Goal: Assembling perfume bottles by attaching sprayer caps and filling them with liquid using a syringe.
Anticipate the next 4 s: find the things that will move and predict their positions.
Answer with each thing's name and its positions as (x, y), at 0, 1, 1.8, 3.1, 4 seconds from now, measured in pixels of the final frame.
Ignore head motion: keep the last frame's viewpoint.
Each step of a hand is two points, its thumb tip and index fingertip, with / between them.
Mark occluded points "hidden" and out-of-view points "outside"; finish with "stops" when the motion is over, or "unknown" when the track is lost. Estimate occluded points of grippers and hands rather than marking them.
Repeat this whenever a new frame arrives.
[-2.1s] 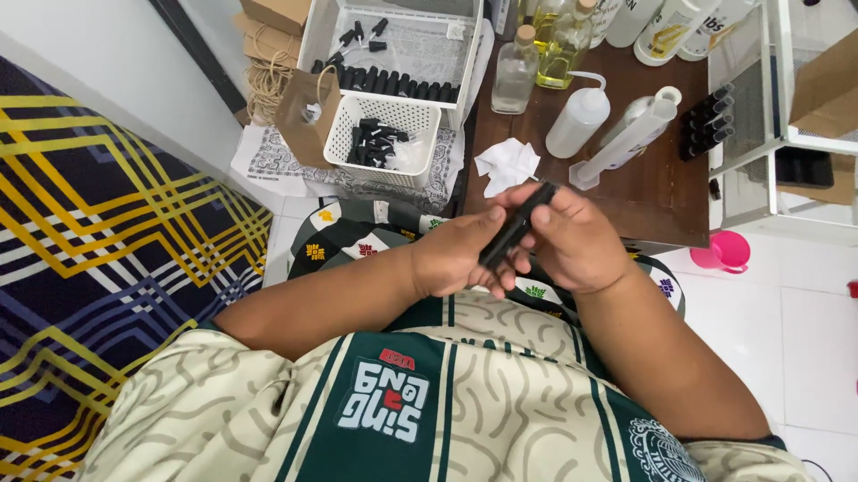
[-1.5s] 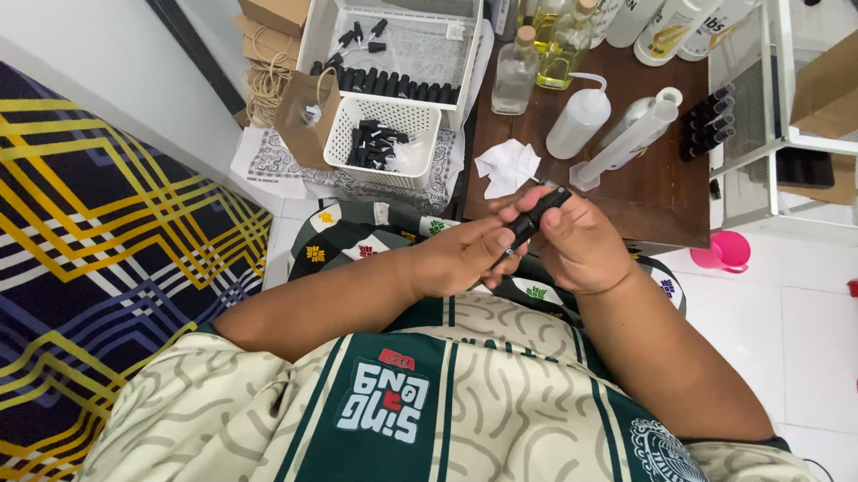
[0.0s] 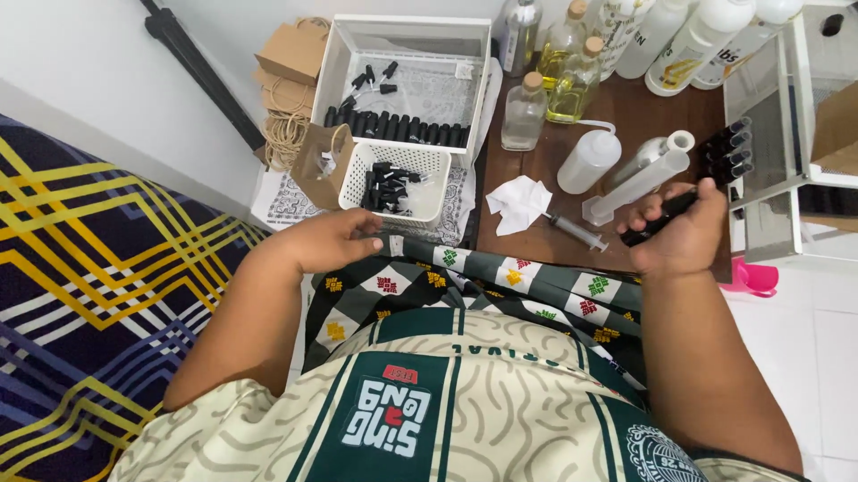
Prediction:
black perfume spray bottle: (660, 217) (574, 207) (577, 202) (716, 194) (716, 206)
small clear sprayer cap: hidden hidden hidden (764, 160) (741, 201)
left hand: (378, 244)/(380, 228) (438, 211)/(443, 203) (429, 165)/(437, 178) (466, 204)/(468, 181) (359, 182)/(361, 176)
right hand: (702, 180)/(673, 197) (593, 186)/(568, 202) (590, 188)/(568, 193) (786, 169)/(710, 165) (715, 211)/(722, 212)

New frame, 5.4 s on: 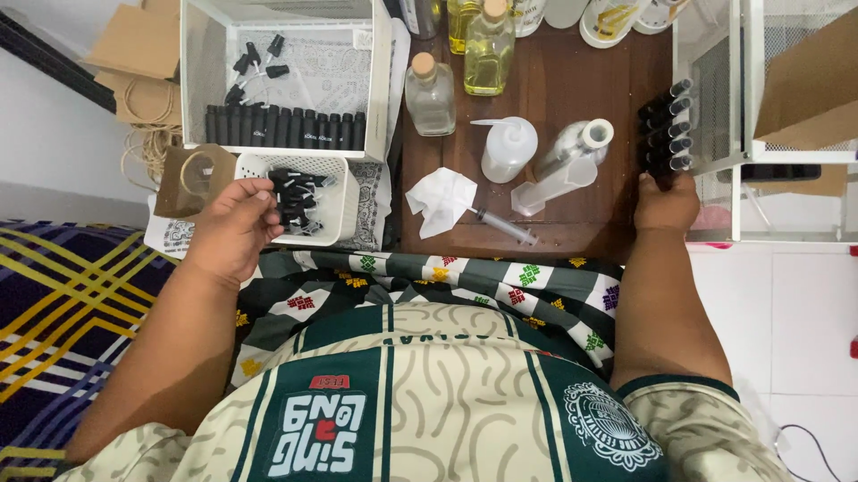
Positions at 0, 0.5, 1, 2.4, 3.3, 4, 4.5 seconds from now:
syringe with short needle: (505, 226) (505, 226) (505, 226) (513, 219) (511, 213) (514, 205) (506, 213)
left hand: (268, 195)/(269, 185) (228, 198)/(249, 217) (249, 240)/(259, 259) (308, 232)/(291, 211) (301, 234)/(292, 213) (303, 227)/(296, 209) (308, 229)/(294, 212)
right hand: (646, 172)/(661, 168) (638, 183)/(669, 179) (614, 201)/(612, 199) (522, 229)/(527, 211) (520, 224)/(525, 208) (529, 217)/(533, 201) (512, 231)/(522, 211)

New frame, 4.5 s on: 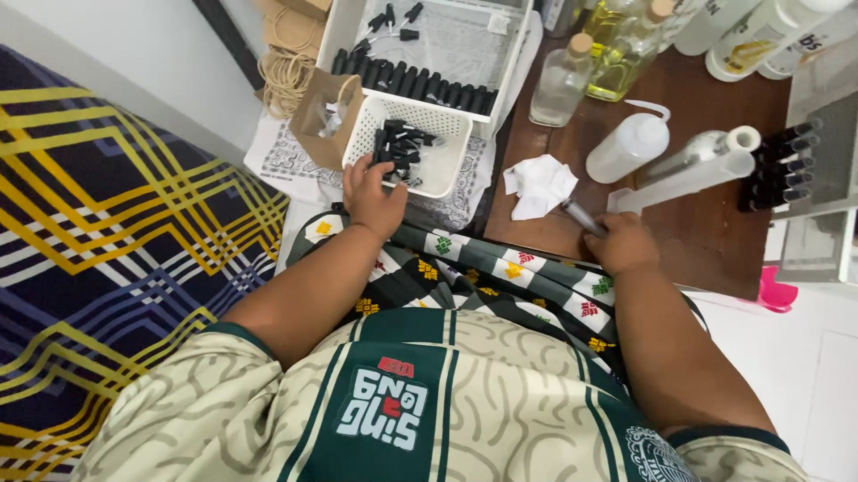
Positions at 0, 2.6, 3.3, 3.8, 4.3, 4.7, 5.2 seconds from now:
syringe with long white tube: hidden hidden hidden hidden (811, 185) (695, 270) (683, 270)
silver aluminium bottle: (700, 153) (700, 153) (691, 161) (847, 154) (669, 206) (561, 225) (570, 220)
white bottle stopper: (743, 139) (743, 139) (740, 144) (683, 169) (626, 195) (580, 215) (592, 208)
left hand: (402, 187)/(392, 169) (399, 194)/(391, 177) (401, 193)/(397, 176) (409, 192)/(405, 173) (414, 189)/(403, 171) (415, 191)/(405, 171) (500, 208)/(510, 182)
right hand: (587, 237)/(597, 221) outside (735, 170)/(737, 149) outside (711, 211)/(745, 169) (572, 228)/(578, 201) (575, 219)/(596, 181)

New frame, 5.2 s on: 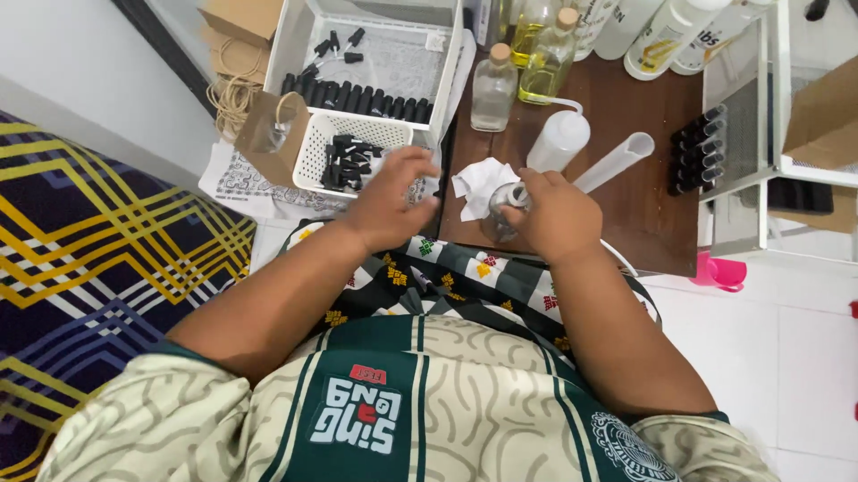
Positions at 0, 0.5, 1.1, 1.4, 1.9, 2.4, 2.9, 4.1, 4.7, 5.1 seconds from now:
syringe with long white tube: (606, 246) (603, 237) (600, 223) (609, 229) (607, 219) (613, 219) (618, 220) (517, 197) (577, 168) (517, 183)
white bottle stopper: (517, 195) (514, 196) (508, 202) (516, 193) (506, 206) (515, 197) (519, 197) (497, 183) (480, 184) (471, 185)
left hand: (433, 202)/(438, 177) (509, 233)/(520, 182) (499, 235)/(509, 190) (500, 227)/(512, 179) (502, 229)/(508, 186) (504, 230)/(512, 181) (508, 233)/(508, 187) (490, 161)/(516, 154) (456, 177)/(459, 167) (494, 188)/(496, 175)
right hand: (506, 209)/(522, 172) (513, 207)/(512, 184) (512, 214)/(501, 190) (515, 202)/(526, 186) (515, 218)/(499, 189) (516, 214)/(517, 187) (516, 201)/(519, 176) (483, 192)/(495, 164) (586, 142)/(587, 152) (510, 183)/(509, 173)

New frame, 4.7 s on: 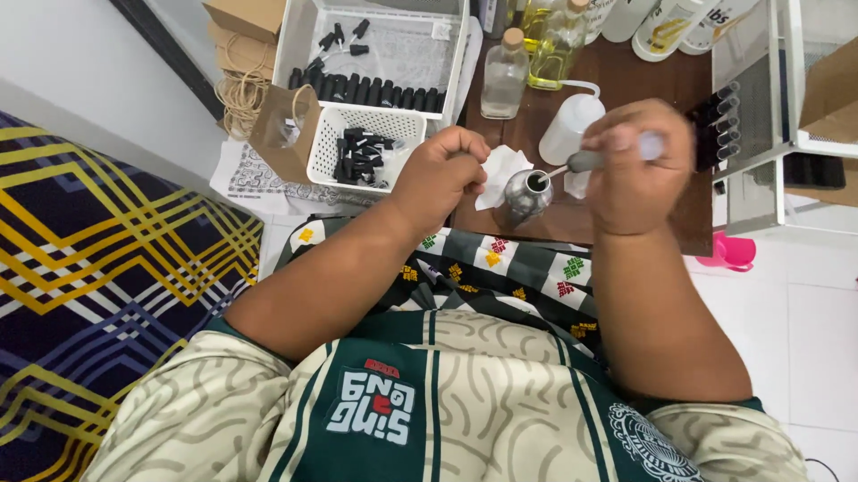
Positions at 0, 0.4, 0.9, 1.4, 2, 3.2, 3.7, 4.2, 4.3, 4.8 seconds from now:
syringe with long white tube: (610, 155) (539, 173) (528, 185) (528, 187) (535, 189) (592, 153) (734, 164) (825, 154) (808, 151) (806, 151)
white bottle stopper: (504, 176) (493, 177) (513, 189) hidden hidden (413, 203) (354, 230) (346, 227) stops
left hand: (481, 170)/(484, 160) (517, 180)/(518, 166) (533, 196)/(531, 173) (537, 191)/(523, 181) (547, 195)/(527, 190) (419, 174)/(434, 178) (336, 198)/(374, 205) (329, 197)/(365, 204) stops
right hand: (621, 129)/(619, 139) (531, 174)/(530, 164) (512, 192)/(513, 181) (530, 191)/(519, 185) (523, 198)/(517, 188) (609, 157)/(585, 134) outside/(803, 162) outside outside outside

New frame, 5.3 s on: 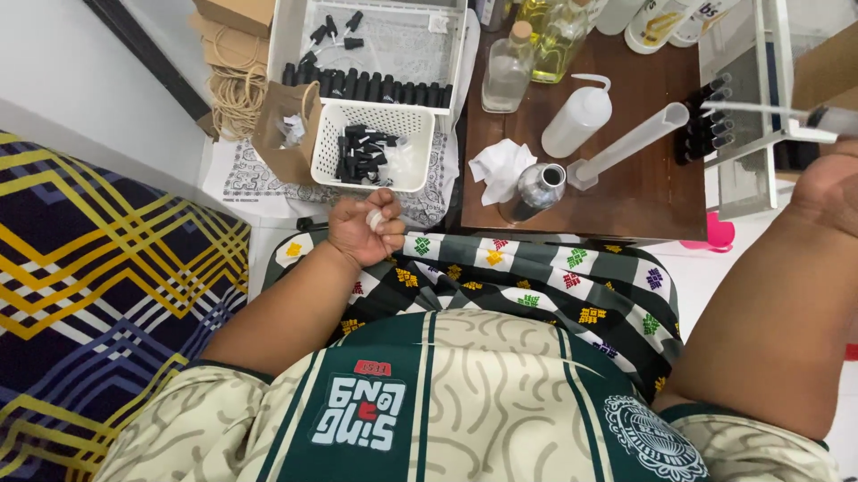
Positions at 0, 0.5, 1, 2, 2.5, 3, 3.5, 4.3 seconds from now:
syringe with long white tube: (834, 122) (738, 161) (625, 169) (662, 155) stops
white bottle stopper: (375, 218) (406, 213) (427, 208) (557, 175) stops
left hand: (366, 209)/(383, 199) (399, 200)/(410, 202) (422, 204)/(423, 198) (470, 205)/(475, 193) (398, 187)/(436, 186) (366, 184)/(422, 176) stops
right hand: outside/(845, 151) (787, 166)/(783, 167) (630, 181)/(633, 179) (549, 191)/(560, 160) (548, 185)/(555, 153) (554, 182)/(567, 168) (543, 166)/(578, 176) (545, 185)/(576, 177)

